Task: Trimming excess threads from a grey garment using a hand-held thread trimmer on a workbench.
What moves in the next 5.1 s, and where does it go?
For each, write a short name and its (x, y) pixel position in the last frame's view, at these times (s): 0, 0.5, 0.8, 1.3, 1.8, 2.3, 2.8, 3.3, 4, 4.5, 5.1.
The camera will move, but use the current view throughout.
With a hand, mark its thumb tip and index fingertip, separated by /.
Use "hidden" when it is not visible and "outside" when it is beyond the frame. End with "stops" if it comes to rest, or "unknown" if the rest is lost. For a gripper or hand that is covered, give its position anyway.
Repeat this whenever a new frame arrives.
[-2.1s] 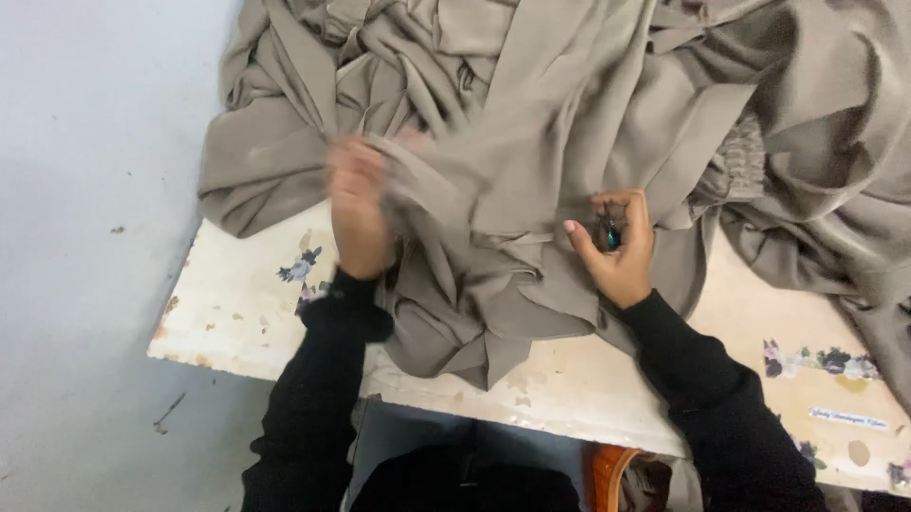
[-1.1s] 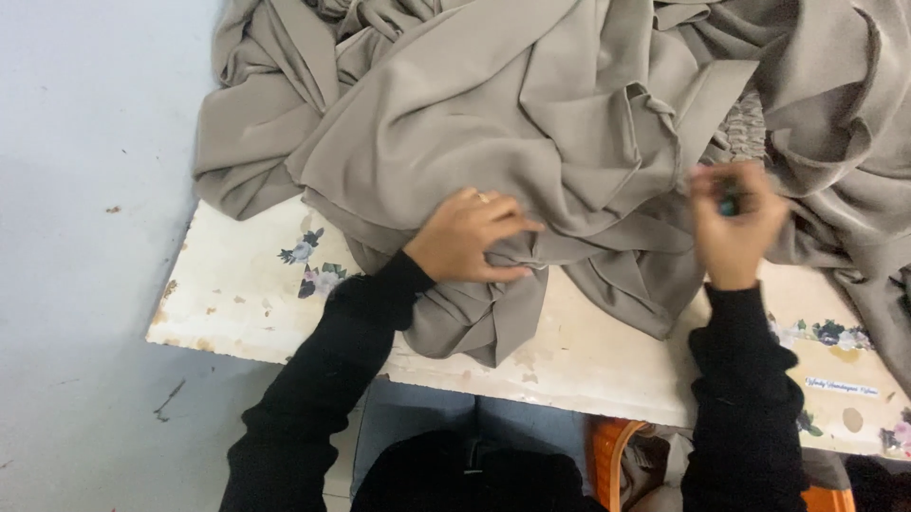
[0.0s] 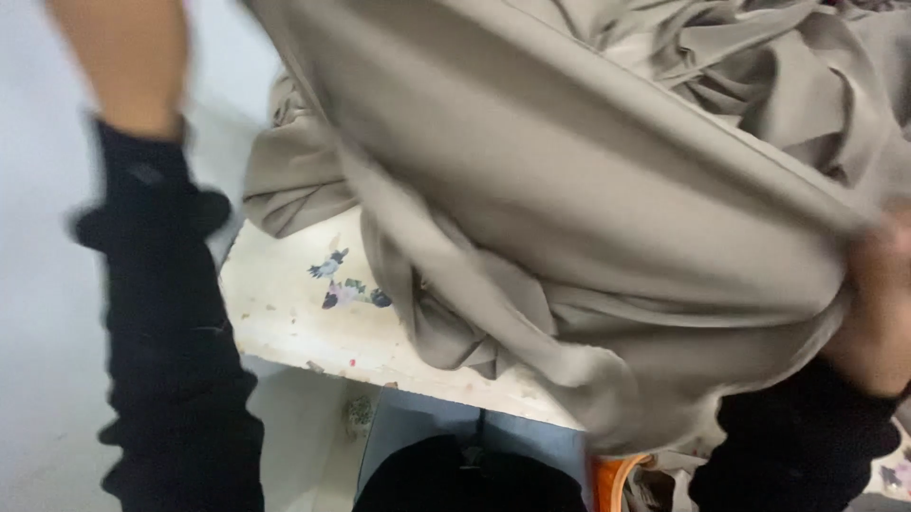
grey garment: (584, 213) (562, 243) (548, 230) (534, 227) (525, 212) (534, 215) (531, 220) stops
teal thread trimmer: (686, 267) (780, 264) (752, 246) (709, 219) (561, 249) (572, 253) (535, 331) (551, 289) (551, 270) (537, 274) (532, 276)
left hand: (315, 45)/(290, 32) (403, 161)/(413, 166) (403, 199)/(414, 192) (474, 216)/(469, 198) (503, 253)/(490, 209) (502, 251)/(492, 212) (488, 246)/(483, 263) (494, 253)/(486, 275) (504, 276)/(496, 265) (508, 273)/(494, 282) (511, 275)/(497, 282)
right hand: (880, 237)/(865, 234) (776, 220)/(763, 210) (812, 255)/(806, 244) (676, 203)/(717, 185) (537, 254)/(546, 234) (550, 251)/(561, 232) (504, 334)/(509, 331) (526, 286)/(532, 252) (549, 272)/(564, 261) (546, 275)/(548, 266) (546, 277)/(543, 272)

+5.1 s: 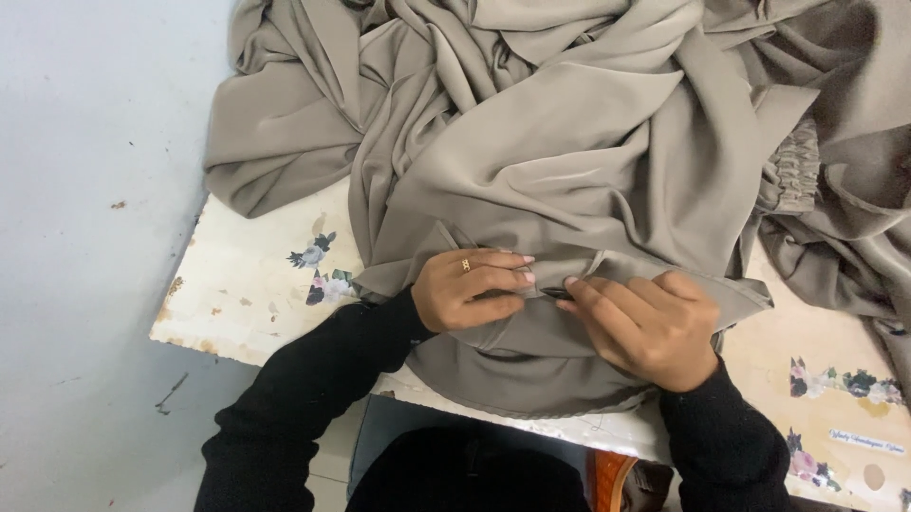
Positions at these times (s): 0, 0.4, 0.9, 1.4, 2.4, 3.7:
grey garment: (562, 228) (562, 223) (561, 223) (561, 227) (558, 219) (579, 243)
teal thread trimmer: (559, 293) (635, 274) (595, 283) (623, 288) (580, 281) (819, 255)
left hand: (537, 295)/(518, 300) (543, 276)/(533, 249) (542, 283)/(535, 248) (548, 305)/(542, 267) (547, 294)/(510, 273) (475, 287)/(479, 268)
right hand: (577, 296)/(573, 289) (617, 276)/(612, 261) (580, 283)/(587, 268) (599, 287)/(597, 284) (572, 282)/(578, 262) (792, 228)/(802, 213)

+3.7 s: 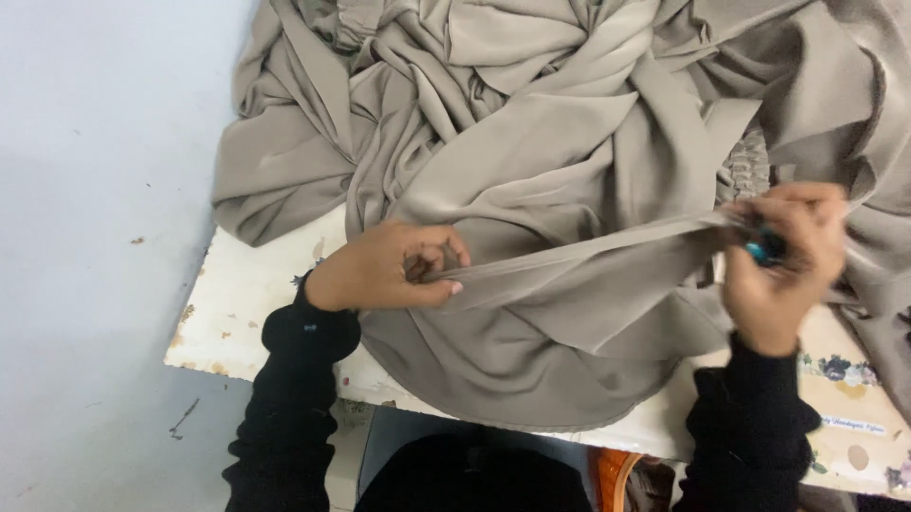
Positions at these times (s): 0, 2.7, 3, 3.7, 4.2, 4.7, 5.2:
grey garment: (548, 249) (570, 209) (577, 208) (541, 242) (535, 213) (550, 208) (546, 171)
teal thread trimmer: (759, 246) hidden hidden (659, 281) (659, 248) (548, 326) (710, 202)
left hand: (458, 292)/(461, 276) (406, 179)/(411, 167) (386, 61)/(386, 48) (376, 222)/(375, 238) (371, 156)/(356, 192) (460, 221)/(438, 241) (287, 23)/outside

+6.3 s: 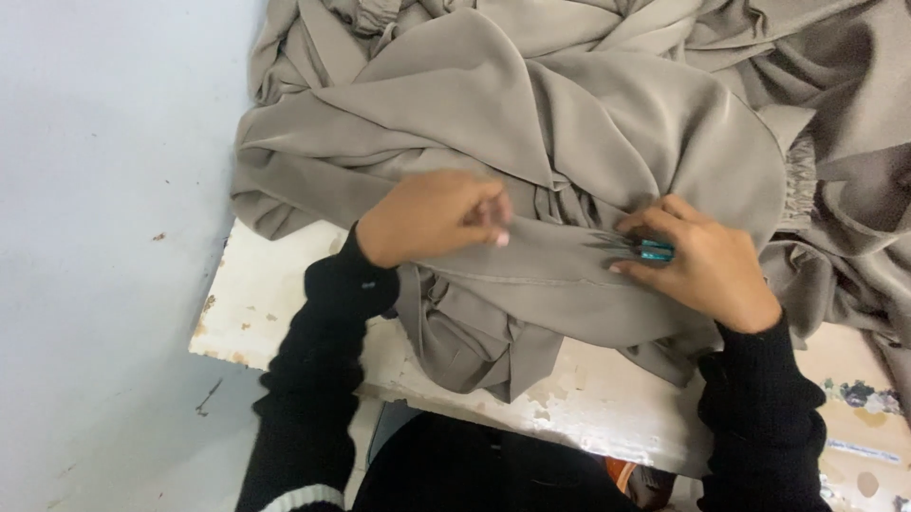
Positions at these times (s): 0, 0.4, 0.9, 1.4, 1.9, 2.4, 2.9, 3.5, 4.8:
grey garment: (548, 199) (537, 204) (531, 215) (563, 180) (572, 172) (549, 198) (548, 182) (558, 194) (587, 271)
teal thread trimmer: (645, 249) (650, 254) (625, 310) (651, 290) (595, 274) (601, 294) (630, 277) (649, 266) hidden
left hand: (504, 239)/(495, 229) (415, 280)/(406, 284) (266, 204)/(283, 199) (552, 231)/(550, 224) (571, 236)/(564, 225) (42, 104)/(136, 120) (544, 251)/(577, 223) (338, 136)/(354, 153) (517, 185)/(537, 180)
right hand: (615, 271)/(626, 231) (615, 272)/(625, 239) (588, 333)/(594, 294) (599, 282)/(625, 266) (582, 270)/(602, 273) (578, 295)/(607, 266) (632, 256)/(631, 237) (658, 269)/(666, 256) (746, 507)/(741, 508)

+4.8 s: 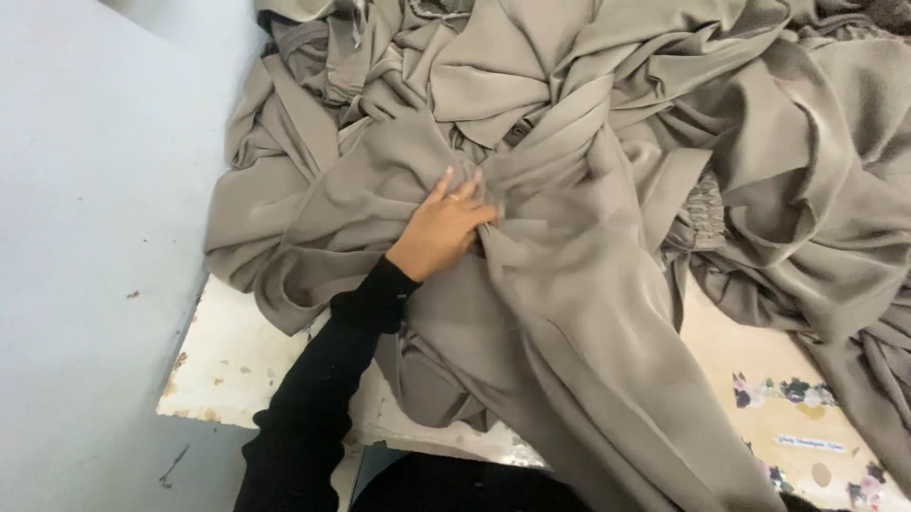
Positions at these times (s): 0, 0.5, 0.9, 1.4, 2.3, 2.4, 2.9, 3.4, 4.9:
grey garment: (541, 299) (519, 364) (481, 358) (477, 363) (487, 364) stops
teal thread trimmer: hidden (580, 198) (513, 281) (579, 299) (635, 262) (629, 254) (598, 365) (577, 273) (601, 264)
left hand: (473, 229)/(489, 223) (495, 489)/(545, 446) (465, 201)/(448, 191) (483, 258)/(495, 248) (496, 269)/(458, 263) (513, 254)/(462, 261) (492, 225)/(431, 239) (515, 251)/(460, 262) (511, 239)/(464, 253)
right hand: (706, 503)/(704, 508) (546, 201)/(604, 150) (480, 297)/(467, 273) (552, 313)/(532, 278) (587, 270)/(588, 264) (582, 263)/(586, 237) (549, 388)/(542, 361) (555, 274)/(564, 258) (573, 266)/(591, 235)

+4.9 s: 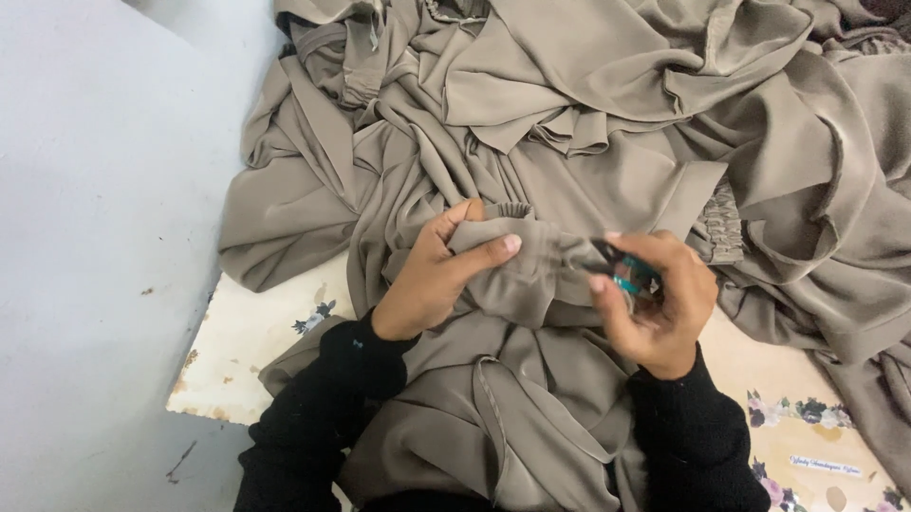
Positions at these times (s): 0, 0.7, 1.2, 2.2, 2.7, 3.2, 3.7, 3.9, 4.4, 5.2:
teal thread trimmer: (618, 270) (595, 265) (573, 262) (599, 261) (610, 254) (585, 324) (564, 328) (587, 282) (560, 262) (573, 260)
left hand: (527, 243)/(479, 255) (504, 223)/(471, 234) (508, 223)/(474, 235) (523, 256)/(480, 257) (526, 244)/(509, 258) (562, 311)/(575, 314) (530, 237)/(531, 205) (529, 234)/(529, 202) (539, 240)/(542, 216) (545, 254)/(547, 228)
right hand: (589, 272)/(608, 241) (567, 264)/(587, 234) (565, 263)/(570, 249) (576, 254)/(587, 252) (585, 242)/(578, 237) (591, 277)/(590, 285) (540, 311)/(530, 305) (556, 287)/(574, 260) (565, 259)/(570, 251) (567, 257)/(576, 250)

